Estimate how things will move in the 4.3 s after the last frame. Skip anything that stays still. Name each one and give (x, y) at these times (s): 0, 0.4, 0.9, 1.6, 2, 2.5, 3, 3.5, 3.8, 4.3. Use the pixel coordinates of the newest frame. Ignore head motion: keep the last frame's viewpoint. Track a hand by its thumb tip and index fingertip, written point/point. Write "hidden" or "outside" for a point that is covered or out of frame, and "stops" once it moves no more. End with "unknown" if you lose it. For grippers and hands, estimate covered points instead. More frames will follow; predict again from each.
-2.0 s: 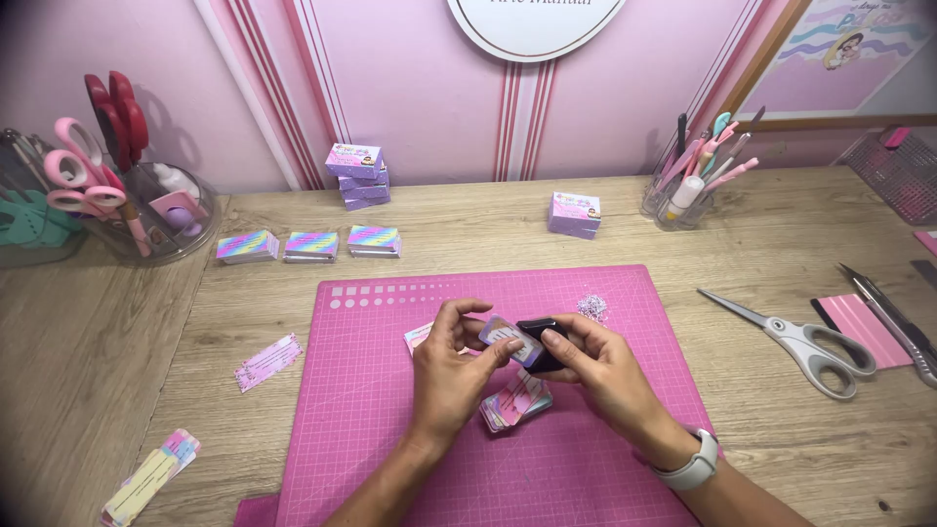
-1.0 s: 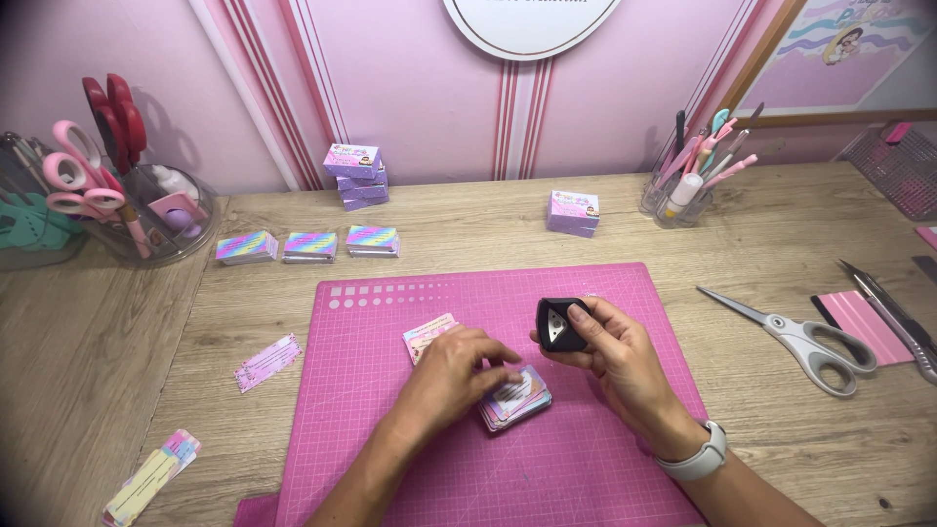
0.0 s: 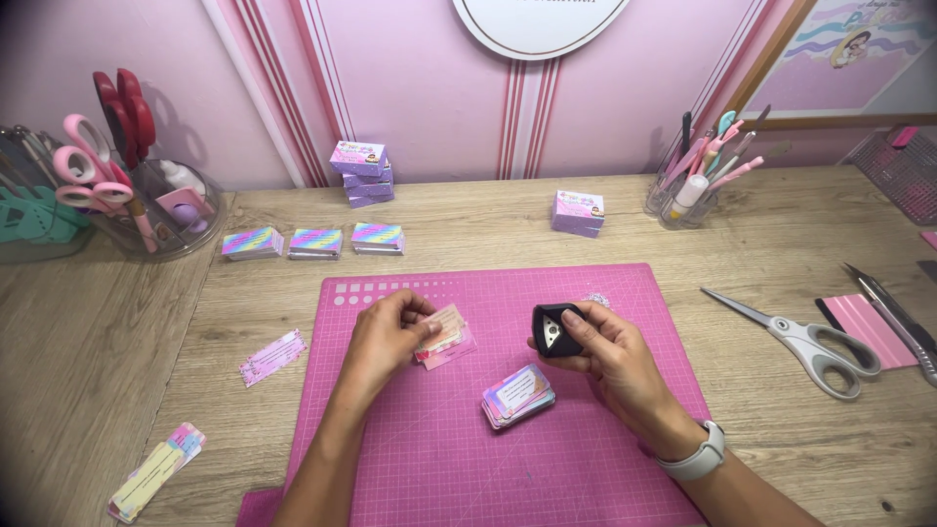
peach card with text: (439, 328) (505, 328) (523, 336) (505, 323) (516, 330) (517, 331) (528, 347) (519, 338) (515, 335) (507, 331)
left hand: (438, 328)/(432, 317) (500, 335)/(489, 313) (531, 352)/(518, 331) (503, 331)/(488, 310) (515, 333)/(500, 306) (510, 329)/(500, 313) (530, 339)/(523, 333) (518, 344)/(524, 322) (516, 338)/(500, 297) (503, 331)/(506, 299)

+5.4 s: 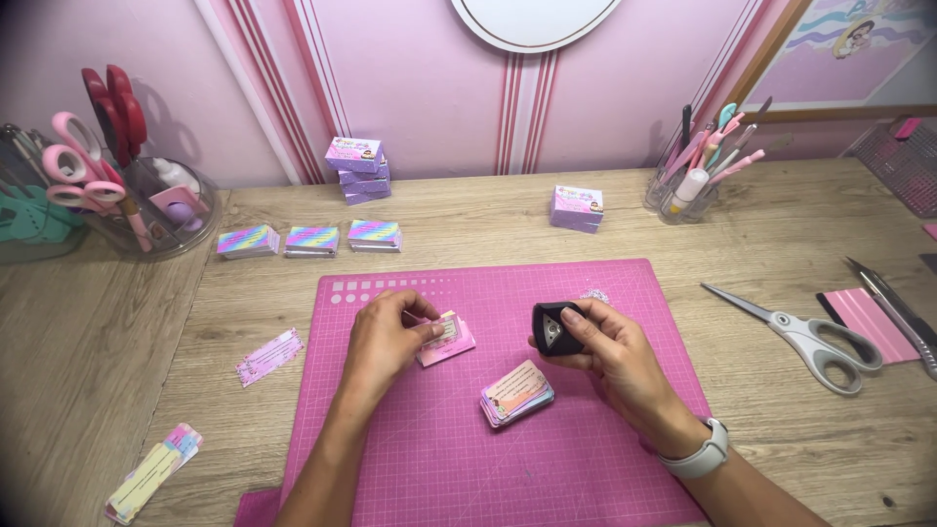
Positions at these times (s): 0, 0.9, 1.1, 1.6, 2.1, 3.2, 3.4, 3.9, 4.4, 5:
pink card with red heart: (438, 331) (523, 341) (510, 336) (512, 331) (514, 338) (512, 338) (509, 337) (503, 356) (513, 387) (513, 387)
left hand: (440, 329)/(433, 321) (526, 340)/(520, 331) (502, 331)/(517, 315) (517, 337)/(500, 304) (507, 336)/(504, 274) (515, 337)/(503, 297) (518, 336)/(490, 305) (506, 337)/(518, 322) (446, 336)/(433, 317) (443, 333)/(437, 311)
right hand: (567, 317)/(551, 312) (556, 327)/(538, 317) (568, 313)/(550, 304) (550, 332)/(536, 317) (574, 313)/(560, 306) (559, 327)/(543, 315) (552, 333)/(538, 320) (582, 306)/(569, 301) (577, 301)/(559, 299) (568, 309)/(551, 306)

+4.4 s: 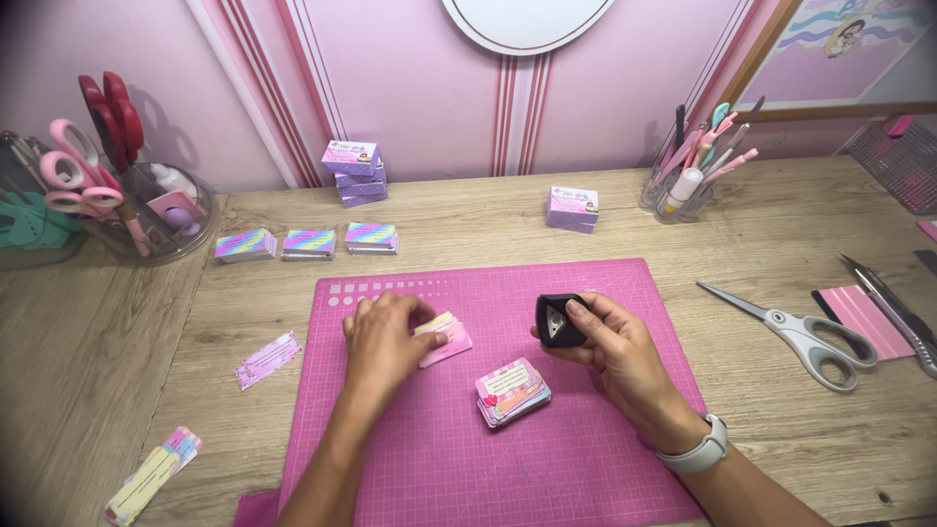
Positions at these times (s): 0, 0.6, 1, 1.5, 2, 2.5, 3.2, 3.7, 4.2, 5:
black corner rounder punch: (559, 321) (553, 327) (550, 329) (546, 329) (548, 326) (548, 328) (543, 332) (542, 336) (541, 337) (553, 327)
bright pink card with text: (448, 340) (439, 329) (435, 327) (509, 338) (510, 329) (517, 336) (510, 328) (510, 332) (516, 355) (508, 335)
left hand: (442, 338)/(429, 319) (439, 335)/(433, 313) (433, 322)/(434, 311) (510, 334)/(500, 318) (520, 344)/(510, 313) (526, 354)/(516, 324) (509, 334)/(485, 307) (511, 333)/(485, 310) (516, 343)/(495, 324) (498, 342)/(516, 314)
right hand: (571, 302)/(554, 300) (563, 309)/(546, 307) (559, 312)/(542, 310) (555, 323)/(539, 312) (556, 322)/(540, 309) (557, 323)/(538, 311) (550, 330)/(540, 315) (547, 331)/(530, 322) (549, 332)/(532, 321) (562, 318)/(548, 309)

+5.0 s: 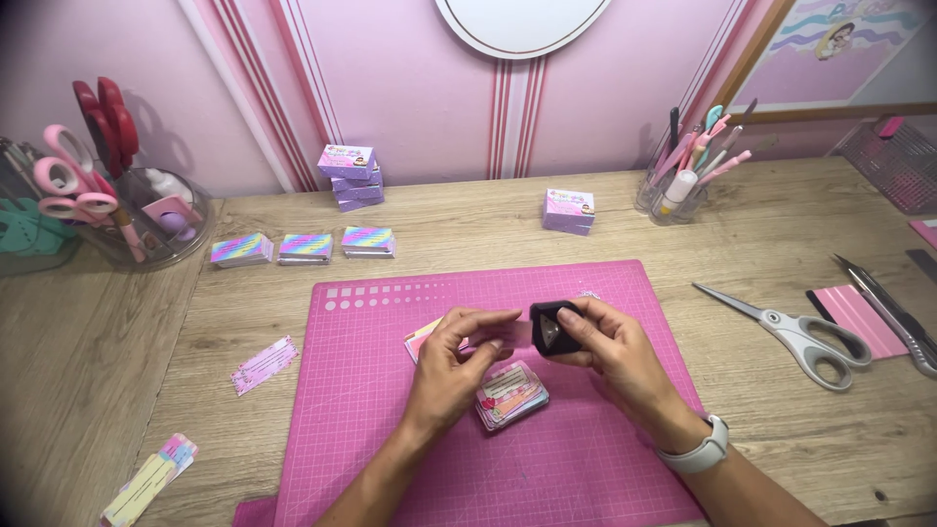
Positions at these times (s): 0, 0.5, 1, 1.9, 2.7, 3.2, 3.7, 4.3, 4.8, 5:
black corner rounder punch: (553, 328) (545, 336) (579, 403) (578, 388) (590, 454) (591, 449) (572, 483) (609, 439) (609, 395) (586, 394)
bright pink card with text: (508, 335) (511, 331) (509, 367) (503, 372) (518, 377) stops
left hand: (498, 342)/(516, 314) (511, 337)/(485, 299) (496, 372)/(509, 323) (498, 359)/(522, 335) (503, 402)/(505, 382) (503, 404)/(502, 383) (507, 404)/(505, 381) (506, 409)/(507, 385) (505, 406)/(506, 383) (510, 404)/(512, 372)
right hand: (562, 318)/(548, 310) (546, 324)/(531, 315) (567, 389)/(546, 396) (565, 380)/(542, 383) (566, 474)/(573, 446) (569, 466)/(553, 436) (563, 488)/(524, 421) (595, 445)/(551, 404) (595, 376)/(564, 338) (574, 386)/(543, 339)

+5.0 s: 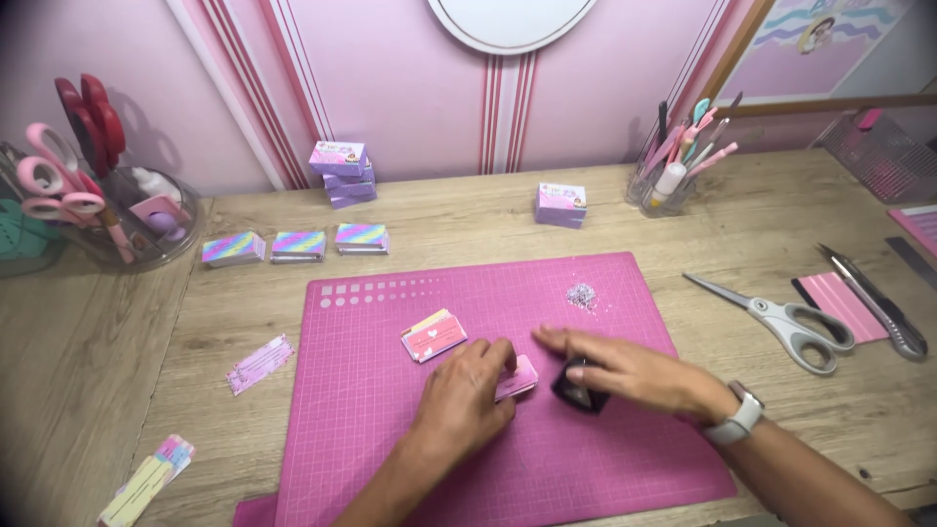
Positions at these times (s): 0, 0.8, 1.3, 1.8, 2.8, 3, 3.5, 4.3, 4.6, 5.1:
black corner rounder punch: (580, 385) (560, 306) (543, 322) (535, 322) (538, 328) (535, 325) (545, 317) (541, 320) (539, 329) (543, 321)
coral card with white hearts: (435, 338) (436, 332) (428, 326) (511, 323) (507, 330) (505, 321) (496, 329) (501, 332) stops
left hand: (504, 397)/(506, 366) (433, 344)/(420, 327) (426, 330)/(425, 319) (505, 327)/(499, 320) (510, 335)/(491, 310) (507, 332)/(478, 312) (490, 326)/(495, 280) (508, 338)/(511, 317) (511, 337)/(481, 299) (492, 321)/(492, 303)
right hand: (568, 377)/(536, 332) (580, 287)/(560, 293) (557, 310)/(540, 311) (544, 322)/(531, 312) (545, 325)/(531, 304) (544, 323)/(528, 311) (558, 307)/(545, 305) (550, 314)/(535, 304) (546, 324)/(532, 313) (552, 313)/(538, 302)

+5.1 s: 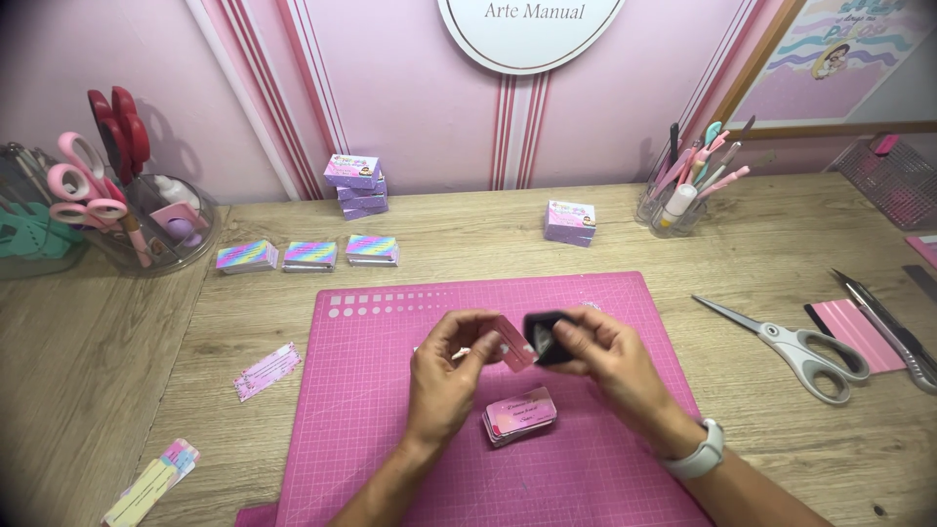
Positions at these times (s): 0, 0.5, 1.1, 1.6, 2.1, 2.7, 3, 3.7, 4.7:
black corner rounder punch: (549, 338) (567, 323) (554, 335) (543, 340) stops
coral card with white hearts: (511, 344) (517, 403) stops
yellow card with text: hidden hidden (463, 329) (511, 346) (513, 347) (515, 344) (517, 344) (528, 358) (513, 344)
left hand: (498, 336)/(498, 319) (506, 358)/(509, 329) (463, 345)/(455, 322) (518, 351)/(509, 343) (521, 355)/(513, 343) (514, 350)/(494, 317) (515, 352)/(495, 325) (520, 359)/(521, 341) (512, 347)/(491, 327)
right hand: (558, 331)/(545, 319) (581, 314)/(569, 308) (565, 319)/(551, 318) (549, 337)/(533, 326) (551, 338)/(537, 326) (551, 345)/(534, 327) (551, 339)/(536, 332) (555, 337)/(540, 325) (549, 343)/(536, 329)

